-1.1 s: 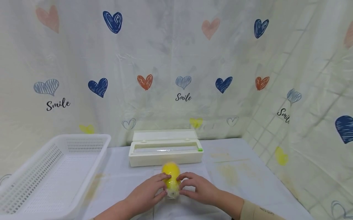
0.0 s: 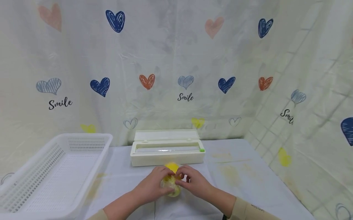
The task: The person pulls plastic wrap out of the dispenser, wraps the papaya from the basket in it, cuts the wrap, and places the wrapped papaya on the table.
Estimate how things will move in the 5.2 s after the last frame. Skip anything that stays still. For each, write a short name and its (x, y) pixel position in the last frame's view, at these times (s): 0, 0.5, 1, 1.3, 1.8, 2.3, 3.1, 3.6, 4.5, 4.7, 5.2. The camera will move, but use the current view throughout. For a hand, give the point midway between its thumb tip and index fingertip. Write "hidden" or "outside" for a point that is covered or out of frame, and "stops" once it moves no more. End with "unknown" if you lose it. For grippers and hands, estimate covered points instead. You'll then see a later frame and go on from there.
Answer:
left hand: (180, 184) (176, 176) (179, 175) (177, 175) (176, 176) (179, 175) (172, 175) (172, 187) (164, 181) (163, 178) (166, 178)
right hand: (179, 182) (178, 178) (179, 178) (179, 177) (178, 175) (179, 176) (179, 176) (178, 178) (186, 171) (183, 172) (183, 176)

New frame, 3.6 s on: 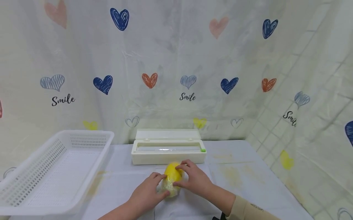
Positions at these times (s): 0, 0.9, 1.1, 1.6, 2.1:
left hand: (173, 187) (165, 180) (164, 177) (167, 178) (164, 175)
right hand: (179, 178) (187, 171) (184, 172) stops

